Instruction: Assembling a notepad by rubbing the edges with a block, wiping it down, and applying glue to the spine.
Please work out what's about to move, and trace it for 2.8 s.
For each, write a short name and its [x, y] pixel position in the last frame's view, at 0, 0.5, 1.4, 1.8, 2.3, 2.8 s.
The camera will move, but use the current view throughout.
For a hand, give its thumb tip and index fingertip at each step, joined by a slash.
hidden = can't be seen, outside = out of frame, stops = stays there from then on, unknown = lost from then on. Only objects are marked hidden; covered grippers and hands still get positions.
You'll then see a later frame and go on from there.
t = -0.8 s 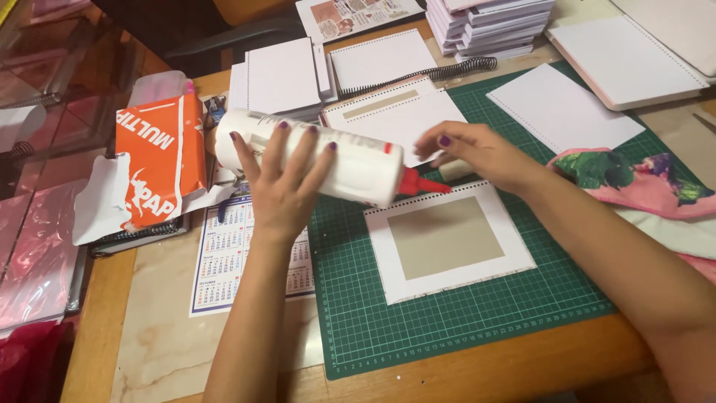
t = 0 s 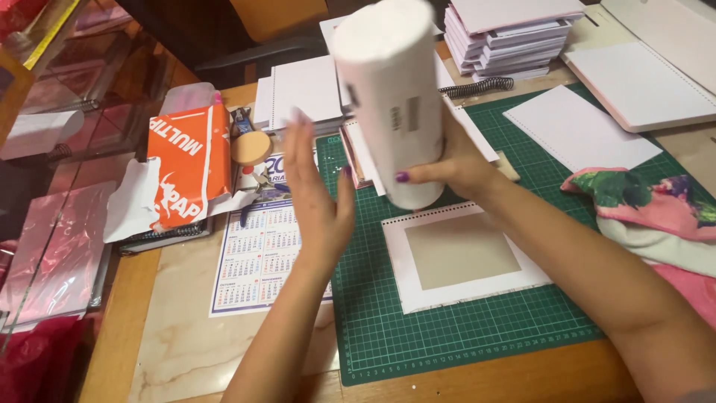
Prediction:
white glue bottle with red nozzle: [396, 110] [421, 110] [401, 121] [402, 120] [415, 119] [441, 115]
left hand: [339, 170]/[321, 136] [437, 281]/[451, 258] stops
right hand: [390, 182]/[402, 97] [392, 154]/[413, 100] [379, 158]/[394, 112] [379, 158]/[395, 114] [394, 155]/[410, 113] [420, 153]/[432, 112]

